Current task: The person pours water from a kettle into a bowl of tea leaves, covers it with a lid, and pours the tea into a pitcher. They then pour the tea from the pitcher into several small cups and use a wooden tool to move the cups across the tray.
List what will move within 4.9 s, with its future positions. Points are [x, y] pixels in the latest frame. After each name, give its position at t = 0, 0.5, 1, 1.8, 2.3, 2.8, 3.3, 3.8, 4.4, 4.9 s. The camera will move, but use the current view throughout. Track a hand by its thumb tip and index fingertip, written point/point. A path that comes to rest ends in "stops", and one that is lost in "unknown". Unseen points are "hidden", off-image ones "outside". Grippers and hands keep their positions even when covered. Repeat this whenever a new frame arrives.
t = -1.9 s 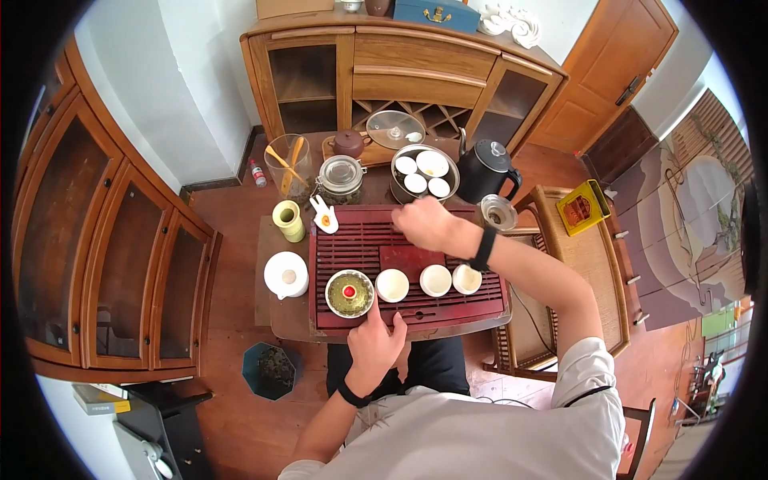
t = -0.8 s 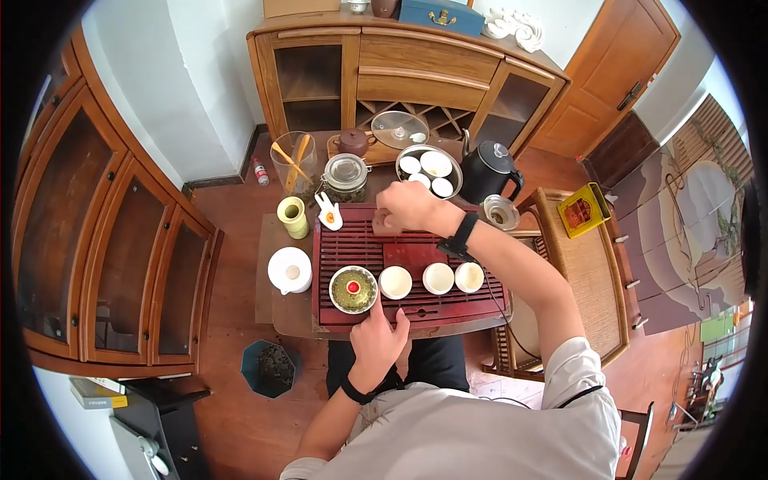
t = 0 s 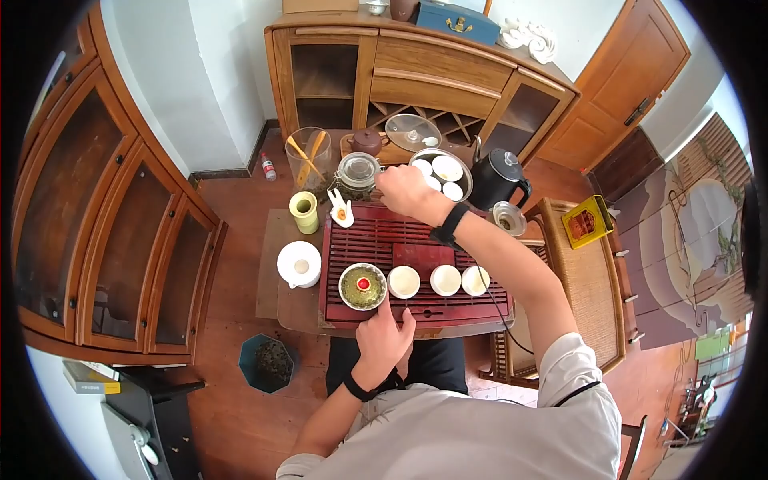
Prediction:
folded brown tea cloth: [386, 202] [378, 233] [379, 236] [397, 205] [414, 245] [418, 241] [434, 215] [451, 247] [462, 246] [460, 230]
right hand: [383, 201]/[387, 196] [383, 232]/[383, 220] [387, 234]/[391, 229] [405, 205]/[407, 198] [417, 243]/[414, 234] [423, 245]/[424, 236] [442, 218]/[445, 215] [457, 243]/[460, 237] [465, 247]/[474, 238] [465, 232]/[470, 228]

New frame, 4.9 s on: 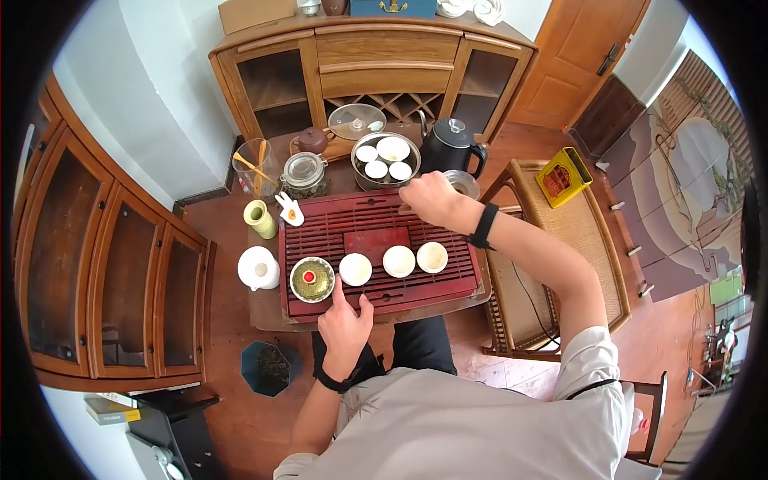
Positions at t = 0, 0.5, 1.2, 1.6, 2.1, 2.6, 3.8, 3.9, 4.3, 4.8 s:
folded brown tea cloth: [407, 208] [448, 226] [459, 250] [458, 225] [444, 235] [427, 218] [448, 228] stops
right hand: [412, 209]/[417, 204] [461, 235]/[459, 231] [478, 257]/[472, 249] [467, 231]/[463, 226] [457, 237]/[451, 231] [439, 227]/[431, 216] [466, 237]/[450, 227] [468, 232]/[454, 221] [474, 235]/[457, 227] [469, 239]/[457, 229]

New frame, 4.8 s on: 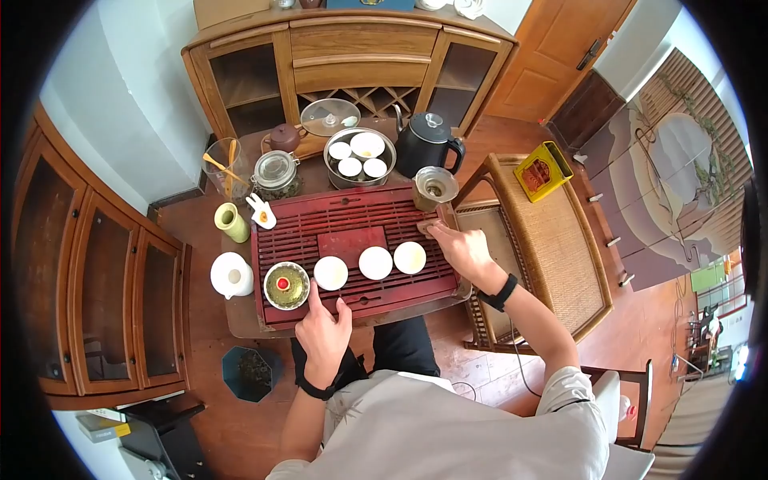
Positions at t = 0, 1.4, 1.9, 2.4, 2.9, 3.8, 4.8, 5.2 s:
folded brown tea cloth: [427, 227] [444, 263] [437, 243] [443, 248] [434, 242] [443, 257] stops
small white teacup: [330, 272] [330, 272] [330, 272] [330, 272] [330, 272] [330, 272] [325, 259] [323, 258]
left hand: [340, 301]/[310, 280] [340, 301]/[310, 280] [340, 301]/[310, 279] [340, 301]/[310, 280] [339, 301]/[309, 280] [349, 298]/[330, 251] [325, 281]/[321, 248] [373, 287]/[374, 248]
right hand: [448, 238]/[435, 227] [451, 257]/[446, 250] [455, 246]/[445, 240] [451, 250]/[448, 243] [450, 248]/[440, 241] [455, 256]/[448, 247] [454, 256]/[453, 255] [456, 256]/[452, 254]

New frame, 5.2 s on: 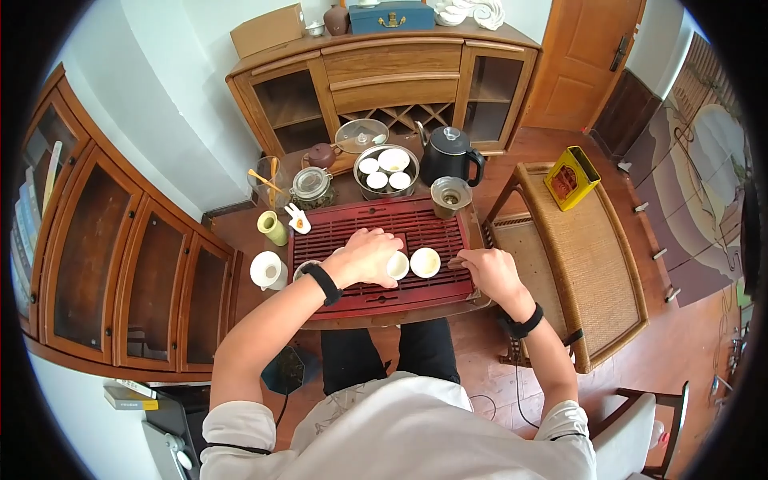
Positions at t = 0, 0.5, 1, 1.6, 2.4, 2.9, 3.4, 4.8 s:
folded brown tea cloth: [457, 263] [457, 262] [457, 262] [420, 257] [431, 241] [444, 285] [442, 239] [466, 243]
small white teacup: [396, 265] [383, 258] stops
small white teacup: [425, 262] [425, 262] [423, 256] [409, 235] [408, 234] [409, 234] [409, 234] [428, 253]
left hand: [389, 286]/[392, 252] [383, 278]/[388, 235] [415, 270]/[416, 251] [406, 250]/[401, 231] [404, 250]/[401, 234] [403, 250]/[402, 234] [404, 249]/[400, 234] [422, 266]/[422, 250]
right hand: [468, 260]/[464, 258] [467, 261]/[462, 257] [466, 262]/[462, 257] [431, 267]/[422, 261] [441, 245]/[443, 242] [456, 285]/[452, 280] [452, 241]/[453, 233] [477, 246]/[480, 239]

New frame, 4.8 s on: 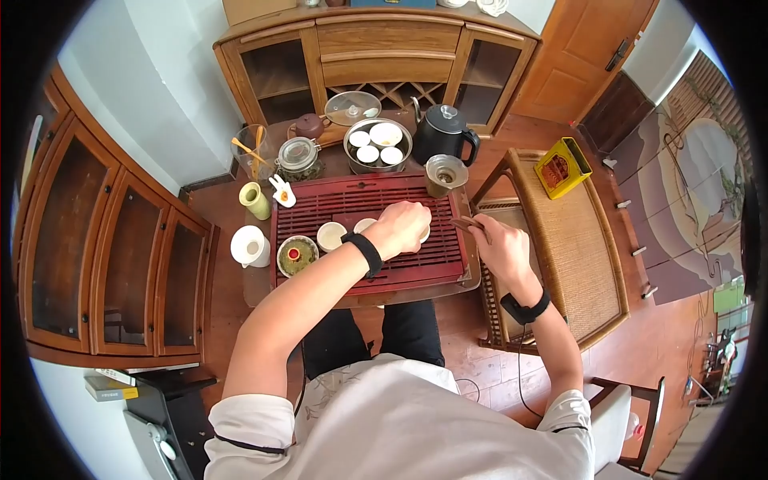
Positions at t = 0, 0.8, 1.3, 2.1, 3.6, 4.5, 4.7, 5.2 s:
folded brown tea cloth: [464, 223] [363, 176] [357, 177] stops
left hand: [413, 245]/[413, 228] [367, 299]/[355, 310] [352, 290]/[347, 295] stops
right hand: [474, 227]/[477, 220] [372, 168]/[373, 163] [363, 170]/[363, 169] [367, 175]/[370, 172] [375, 248]/[378, 212] [404, 244]/[427, 203] [391, 246]/[412, 203] [364, 247]/[370, 208]

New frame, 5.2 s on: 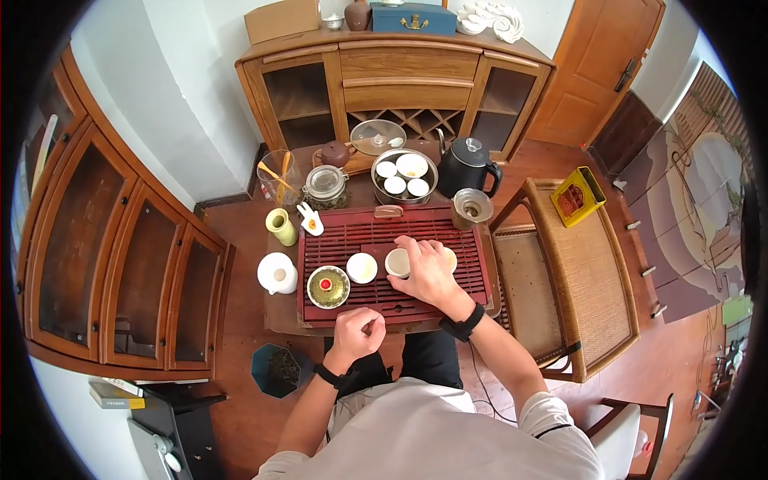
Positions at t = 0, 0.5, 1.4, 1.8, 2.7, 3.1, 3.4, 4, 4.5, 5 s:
left hand: [380, 318]/[379, 323] [379, 318]/[378, 322] [380, 319]/[378, 321] [380, 320]/[378, 322] [379, 320]/[377, 323] [380, 320]/[377, 324] [346, 316]/[337, 317] [350, 305]/[332, 279] [348, 309]/[339, 278] [343, 306]/[330, 274]
right hand: [393, 278]/[400, 241] [396, 278]/[403, 243] [368, 286]/[365, 247] [402, 282]/[401, 239] [433, 284]/[444, 237] [432, 283]/[446, 241] [457, 275]/[471, 250] [459, 278]/[468, 256] stops

